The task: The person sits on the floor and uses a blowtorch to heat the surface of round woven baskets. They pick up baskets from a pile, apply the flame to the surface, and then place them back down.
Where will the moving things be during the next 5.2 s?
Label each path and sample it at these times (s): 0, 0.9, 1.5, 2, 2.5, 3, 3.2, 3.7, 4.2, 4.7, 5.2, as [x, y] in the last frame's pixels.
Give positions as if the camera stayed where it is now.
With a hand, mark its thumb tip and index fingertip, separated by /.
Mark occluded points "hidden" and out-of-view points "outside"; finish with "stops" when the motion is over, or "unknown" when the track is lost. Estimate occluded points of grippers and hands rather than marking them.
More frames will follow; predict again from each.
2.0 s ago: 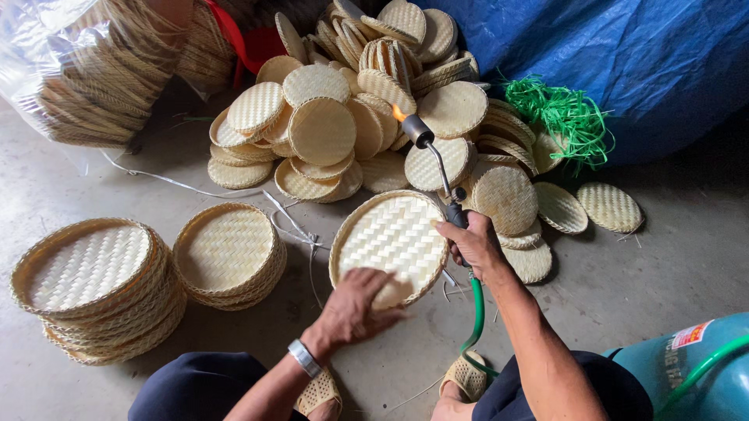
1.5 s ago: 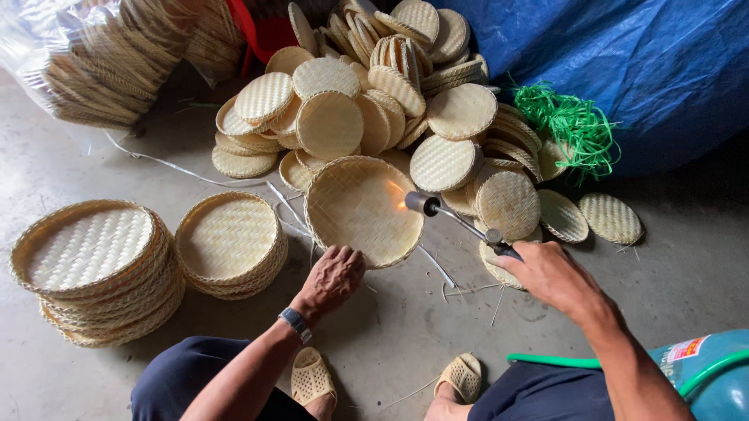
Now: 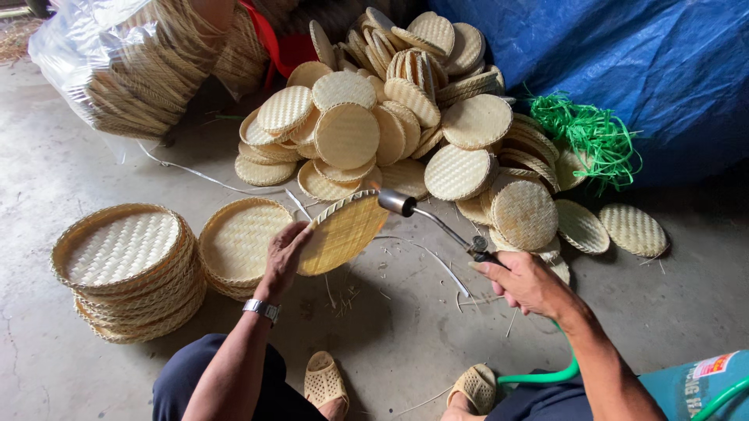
gas blowtorch with green hose: [445, 228] [506, 207] [452, 211] [433, 236] [461, 191] [461, 187] [440, 202] [424, 242] [411, 276] [430, 247] [447, 227]
pale round woven bamboo tray: [342, 233] [307, 186] [327, 190] [321, 191] [352, 211] [405, 248] [407, 273] [365, 222] [315, 183] [309, 175] [312, 185]
left hand: [310, 229]/[316, 228] [330, 244]/[337, 226] [300, 220]/[299, 213] [255, 214]/[266, 206] [289, 240]/[304, 225] [332, 252]/[329, 235] [354, 230]/[352, 205] [315, 220]/[325, 214] [264, 214]/[276, 207] [245, 205]/[257, 195] [239, 188]/[253, 185]
right hand: [477, 268]/[489, 286] [541, 255]/[545, 281] [483, 258]/[493, 282] [471, 279]/[477, 299] [464, 257]/[463, 255] [465, 262]/[472, 261] [461, 275]/[466, 271] [458, 278]/[461, 293] [451, 310]/[452, 305] [465, 290]/[464, 297] [478, 273]/[490, 292]

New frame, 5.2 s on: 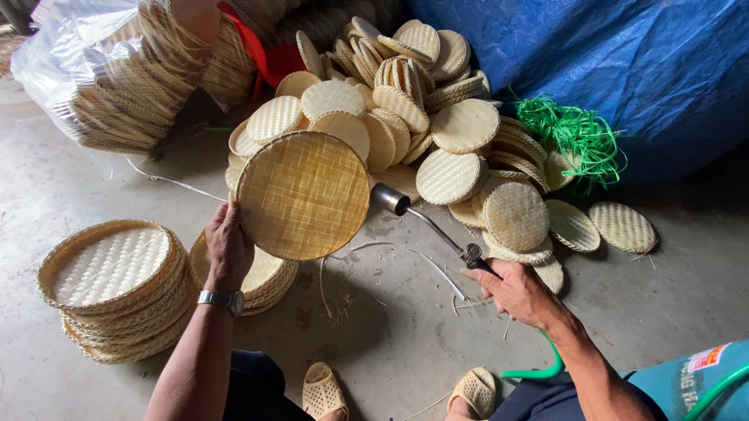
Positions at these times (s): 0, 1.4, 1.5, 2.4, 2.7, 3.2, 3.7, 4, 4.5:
gas blowtorch with green hose: [440, 232] [422, 221] [430, 218] [499, 219] [509, 220] [556, 199] [640, 210] [669, 224] [689, 257]
pale round woven bamboo tray: [303, 195] [319, 224] [319, 222] [252, 234] [245, 252] [228, 256] stops
left hand: [229, 200]/[244, 197] [288, 216]/[294, 210] [287, 217]/[293, 209] [266, 263]/[278, 250] [265, 287]/[274, 269] [259, 311]/[247, 285] [268, 348]/[263, 332] [268, 345]/[265, 335] [375, 219]/[380, 215]
right hand: [473, 277]/[485, 295] [455, 256]/[463, 272] [458, 257]/[456, 265] [536, 267]/[540, 280] [542, 268]/[548, 281] [568, 250]/[567, 269] [609, 264]/[610, 282] [627, 271]/[626, 291] [646, 307]/[643, 323]

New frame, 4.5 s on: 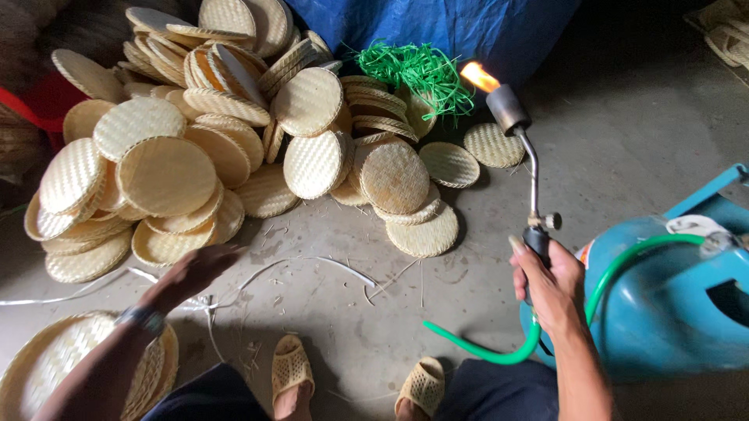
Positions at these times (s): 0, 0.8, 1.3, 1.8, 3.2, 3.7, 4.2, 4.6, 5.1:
gas blowtorch with green hose: [534, 181] [624, 245] [606, 246] [550, 224] [437, 203] [342, 233] [320, 245] [322, 248] [338, 241]
tan round woven bamboo tray: [394, 178] [394, 178] [400, 178] [376, 271] [383, 294] [241, 260] [190, 272] [170, 284] [184, 274]
small stack of woven bamboo trays: hidden [367, 163] [370, 170] [345, 260] [335, 323] stops
left hand: [237, 255]/[247, 243] [366, 178]/[359, 181] [381, 173]/[363, 189] [351, 283]/[343, 278] [370, 292]/[366, 281] [207, 261]/[214, 244] [164, 277]/[169, 263] [157, 281]/[155, 268] [126, 288]/[143, 269]
right hand: [514, 245]/[517, 260] [600, 325]/[599, 318] [586, 321]/[588, 311] [547, 306]/[549, 293] [451, 266]/[455, 272] [392, 280]/[397, 287] [381, 286]/[392, 298] [386, 282]/[404, 298] [397, 277]/[411, 293]

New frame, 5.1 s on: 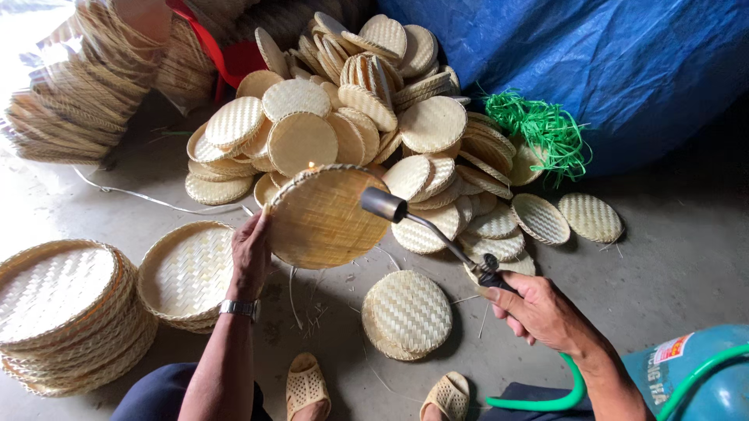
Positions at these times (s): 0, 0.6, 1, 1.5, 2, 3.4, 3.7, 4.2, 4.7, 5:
gas blowtorch with green hose: [445, 240] [450, 247] [437, 264] [434, 242] [469, 203] [400, 284] [412, 276] [421, 259] [438, 244] [437, 250]
tan round woven bamboo tray: [329, 216] [314, 197] [305, 190] [322, 203] [347, 216] [332, 200] [303, 182] [297, 181] [296, 185] [299, 194]
left hand: [264, 215]/[277, 207] [247, 218]/[261, 208] [247, 219]/[262, 206] [260, 213]/[272, 209] [289, 247]/[303, 237] [276, 214]/[286, 210] [245, 213]/[260, 196] [236, 209]/[246, 194] [223, 194]/[232, 190] [225, 188]/[237, 190]
right hand: [490, 289]/[496, 309] [492, 292]/[503, 314] [474, 319]/[477, 331] [458, 285]/[466, 301] [452, 260]/[452, 259] [441, 321]/[455, 325] [449, 315]/[467, 321] [457, 300]/[466, 311] [469, 287]/[481, 304] [469, 288]/[483, 305]

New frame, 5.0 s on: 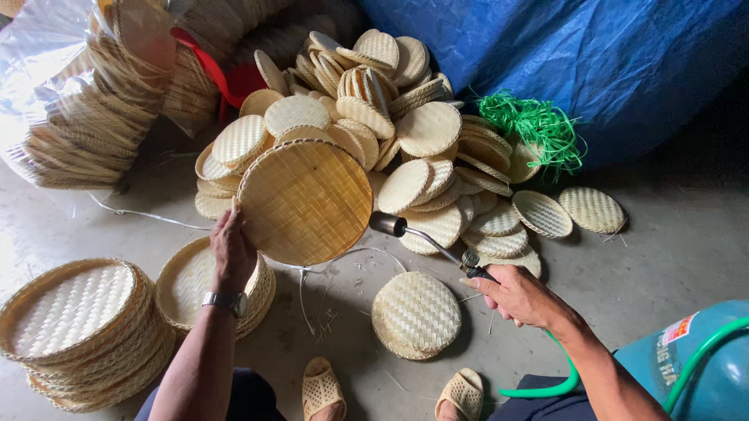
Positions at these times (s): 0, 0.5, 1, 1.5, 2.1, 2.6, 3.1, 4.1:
gas blowtorch with green hose: [440, 247] [443, 236] [434, 222] [446, 231] [427, 202] [411, 209] [439, 211] [458, 185]
tan round woven bamboo tray: [304, 202] [313, 217] [332, 222] [300, 197] [326, 210] [345, 220] [342, 222] [408, 283]
left hand: [234, 200]/[246, 201] [251, 202]/[260, 209] [286, 209]/[293, 213] [320, 247]/[320, 242] [338, 280]/[345, 265] [359, 292]/[365, 279] [362, 298]/[368, 286] [346, 269]/[354, 262]
right hand: [473, 281]/[488, 298] [473, 268]/[491, 292] [463, 264]/[481, 285] [479, 269]/[494, 290] [448, 235]/[465, 254] [437, 243]/[449, 260] [455, 259]/[465, 273] [470, 246]/[482, 250]

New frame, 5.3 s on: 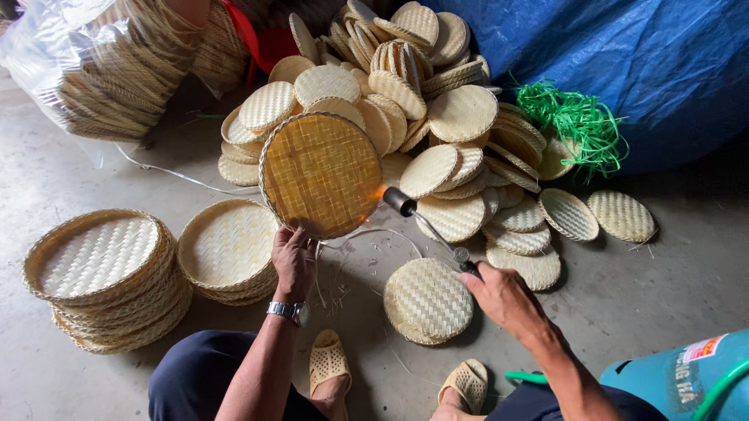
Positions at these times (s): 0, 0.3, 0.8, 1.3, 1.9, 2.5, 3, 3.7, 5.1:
gas blowtorch with green hose: [435, 234] [445, 223] [450, 225] [464, 209] [468, 225] [417, 218] [433, 256] [463, 209] [516, 210]
tan round woven bamboo tray: [321, 175] [329, 179] [337, 183] [349, 190] [352, 193] [372, 201] [359, 196] [368, 209] [240, 236]
left hand: [298, 221]/[295, 216] [303, 223]/[300, 217] [307, 225]/[307, 218] [312, 228]/[314, 221] [312, 225]/[309, 223] [320, 225]/[323, 217] [311, 220]/[310, 210] [315, 226]/[317, 217] [211, 253]/[220, 259]
right hand: [463, 280]/[481, 288] [472, 269]/[491, 274] [479, 263]/[498, 271] [486, 240]/[496, 254] [493, 255]/[507, 273] [455, 252]/[475, 267] [475, 280]/[501, 288] [489, 243]/[518, 257] [550, 256]/[563, 273]

